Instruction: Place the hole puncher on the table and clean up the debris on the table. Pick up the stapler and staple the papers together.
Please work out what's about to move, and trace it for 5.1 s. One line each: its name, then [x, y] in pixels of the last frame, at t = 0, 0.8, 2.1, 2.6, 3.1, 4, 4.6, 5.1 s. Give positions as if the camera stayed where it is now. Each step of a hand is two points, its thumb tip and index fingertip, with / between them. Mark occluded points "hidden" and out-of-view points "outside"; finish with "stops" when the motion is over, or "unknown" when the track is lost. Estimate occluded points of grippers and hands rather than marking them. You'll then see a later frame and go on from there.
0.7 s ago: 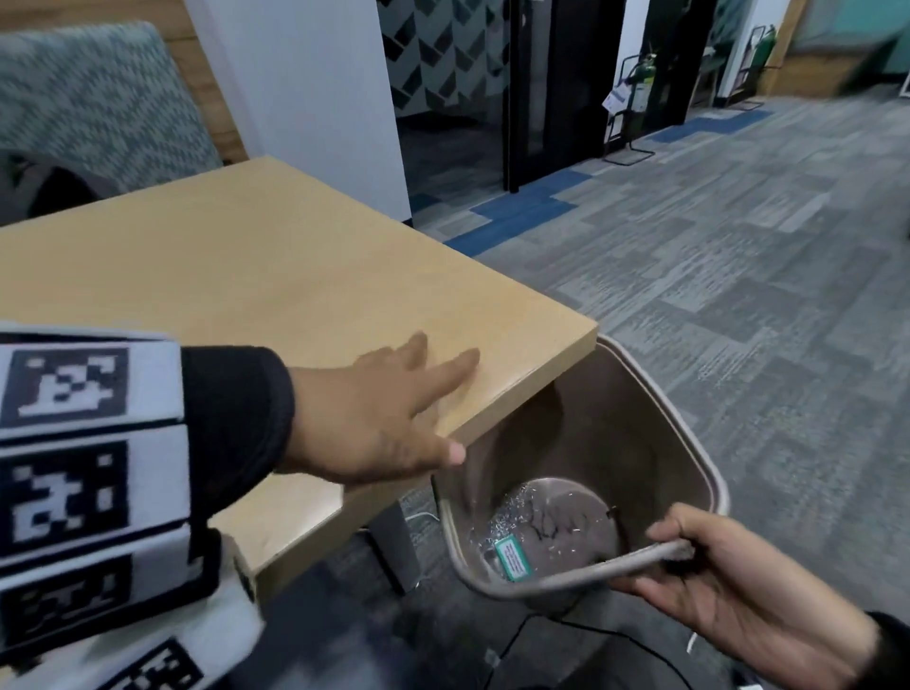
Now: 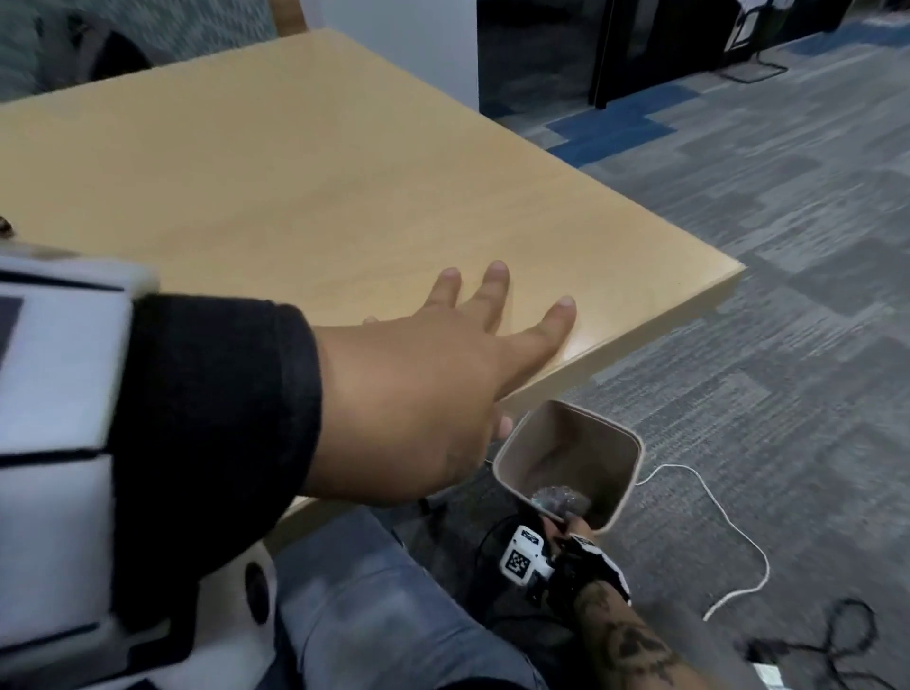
small brown trash bin: [582, 450] [528, 489] hidden hidden hidden hidden hidden hidden

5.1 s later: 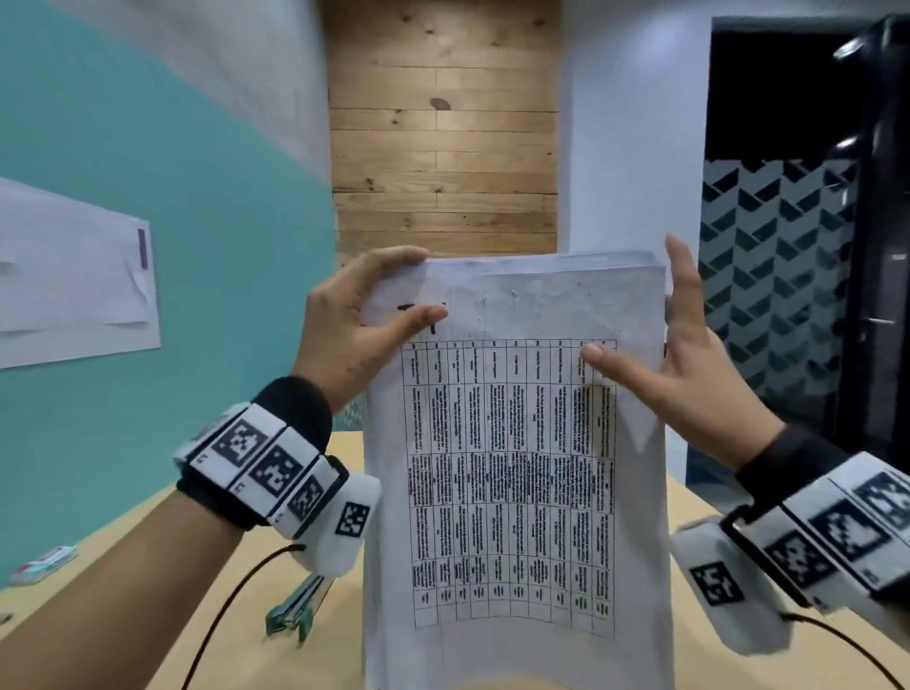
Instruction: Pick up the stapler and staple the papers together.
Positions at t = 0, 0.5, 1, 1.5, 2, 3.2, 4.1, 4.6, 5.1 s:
green and silver stapler: [297, 607] [297, 607] [297, 607] [297, 607] hidden [299, 600] [452, 503] [524, 454] [583, 483]
paper set marked I.T: [515, 477] [512, 473] [515, 472] [512, 474] [519, 472] [540, 649] stops
left hand: [444, 307]/[428, 255] [432, 361]/[423, 329] [435, 300]/[422, 256] [434, 405]/[436, 373] [456, 482]/[458, 470] [327, 595]/[307, 576] [446, 525]/[432, 476] [485, 477]/[517, 492] [503, 516]/[501, 557]
right hand: [579, 347]/[668, 225] [581, 317]/[592, 236] [585, 314]/[586, 261] [587, 311]/[640, 246] [586, 494]/[574, 492] [653, 632]/[674, 585] [489, 644]/[509, 639] [527, 457]/[499, 449] [557, 461]/[559, 478]

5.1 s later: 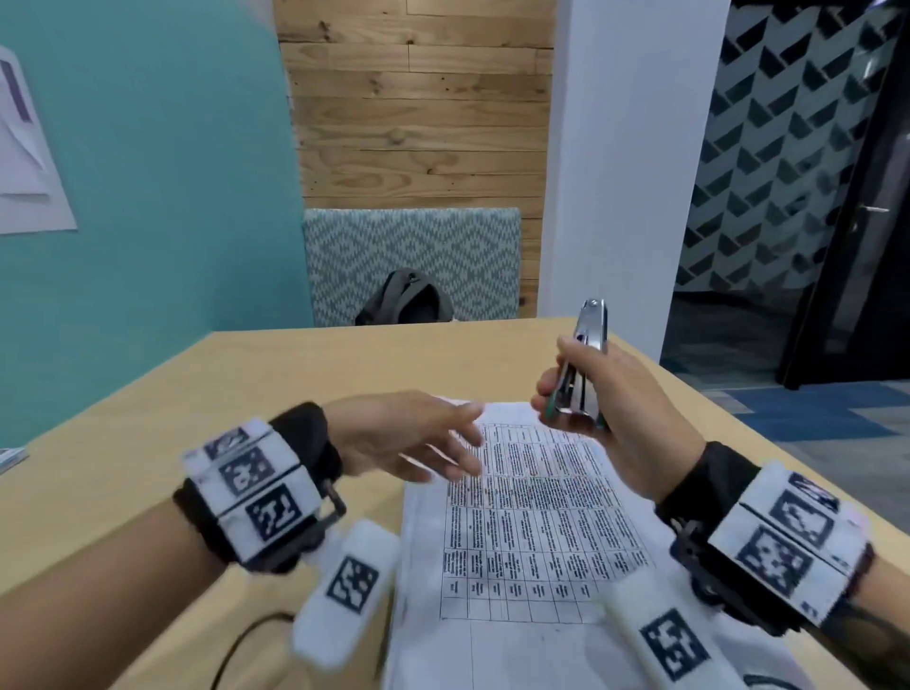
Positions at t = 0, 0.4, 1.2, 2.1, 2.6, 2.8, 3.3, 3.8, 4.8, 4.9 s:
green and silver stapler: [582, 363] [540, 500] [532, 501] [669, 365] [783, 290] [767, 293] hidden outside outside outside
paper set marked I.T: [529, 524] [529, 524] [528, 518] [532, 441] [600, 295] [611, 285] [662, 194] [623, 210] hidden [623, 185]
left hand: [487, 403]/[484, 444] [418, 438]/[407, 435] [453, 430]/[420, 444] [449, 353]/[469, 340] [458, 211]/[461, 178] [497, 164]/[487, 155] [483, 66]/[489, 73] [480, 65]/[486, 70] [472, 85]/[478, 78] [470, 69]/[471, 73]
right hand: [550, 341]/[552, 360] [507, 486]/[518, 503] [499, 484]/[513, 498] [622, 359]/[628, 359] [688, 286]/[693, 304] [684, 288]/[701, 304] outside/[899, 1] outside outside outside

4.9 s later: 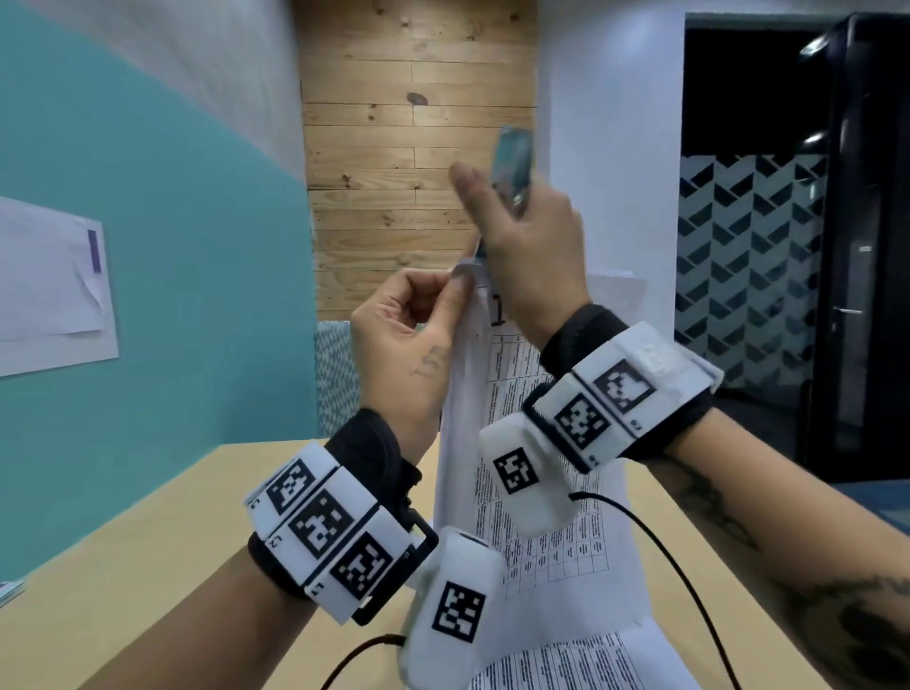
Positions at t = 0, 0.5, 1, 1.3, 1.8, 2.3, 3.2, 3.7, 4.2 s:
green and silver stapler: [508, 182] [682, 403] [594, 398] [527, 505] [521, 664] [517, 673] [512, 677] [583, 539] [697, 407]
paper set marked I.T: [547, 469] [532, 463] [458, 475] [208, 634] outside [127, 635] stops
printed paper set: [569, 663] [569, 663] [569, 663] [569, 663] [569, 663] [569, 663] [531, 645] [530, 606] [553, 434]
left hand: [465, 274]/[465, 281] [420, 273]/[422, 283] [345, 345]/[343, 347] [183, 478]/[177, 495] [157, 573]/[114, 576] [427, 576]/[425, 579] [471, 570]/[439, 572] [465, 513]/[479, 514] [475, 331]/[490, 339]
right hand: [451, 158]/[476, 212] [645, 363]/[666, 327] [547, 376]/[550, 388] [486, 523]/[490, 530] outside outside outside/[536, 683] [540, 550]/[558, 566] [641, 385]/[653, 391]

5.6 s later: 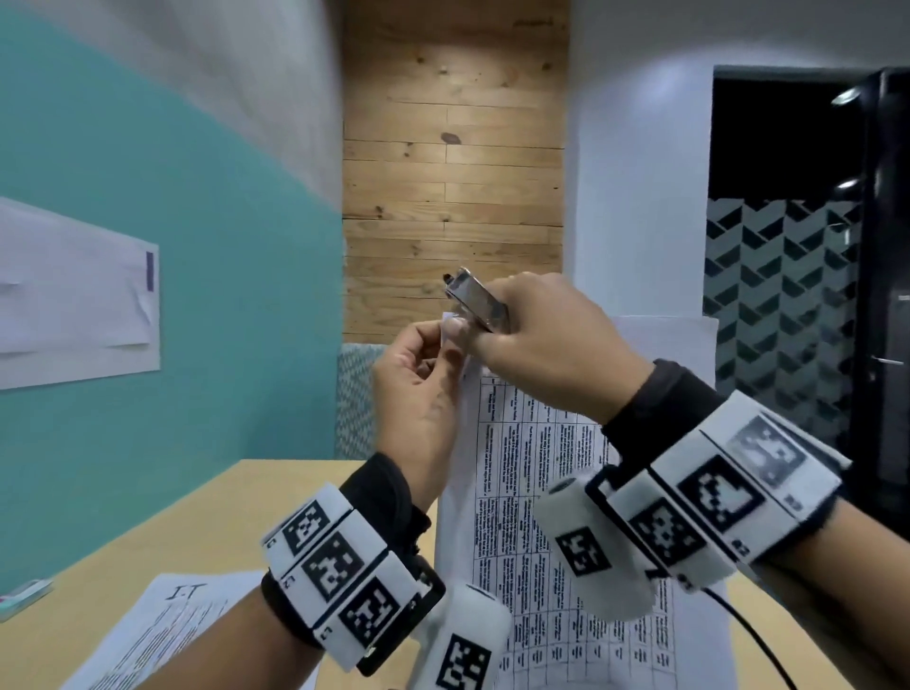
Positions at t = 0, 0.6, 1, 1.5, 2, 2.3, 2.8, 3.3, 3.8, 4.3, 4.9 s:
green and silver stapler: [478, 302] [525, 231] [502, 242] [539, 248] [680, 469] [682, 451] [588, 527] [560, 668] [546, 674] [527, 676] [522, 679]
printed paper set: [583, 505] [582, 519] [573, 520] [573, 524] [560, 519] [554, 505] [304, 545] outside outside stops
left hand: [472, 333]/[475, 330] [486, 315]/[497, 323] [482, 317]/[482, 323] [495, 316]/[497, 325] [464, 324]/[461, 327] [463, 380]/[454, 377] [249, 445]/[260, 452] [107, 648]/[48, 667] [138, 620]/[91, 619] [441, 626]/[430, 627] [471, 618]/[440, 618]
right hand: [449, 315]/[501, 345] [479, 191]/[512, 278] [450, 206]/[500, 298] [490, 208]/[511, 277] [643, 407]/[641, 389] [643, 414]/[651, 423] [529, 512]/[535, 521] outside outside outside outside

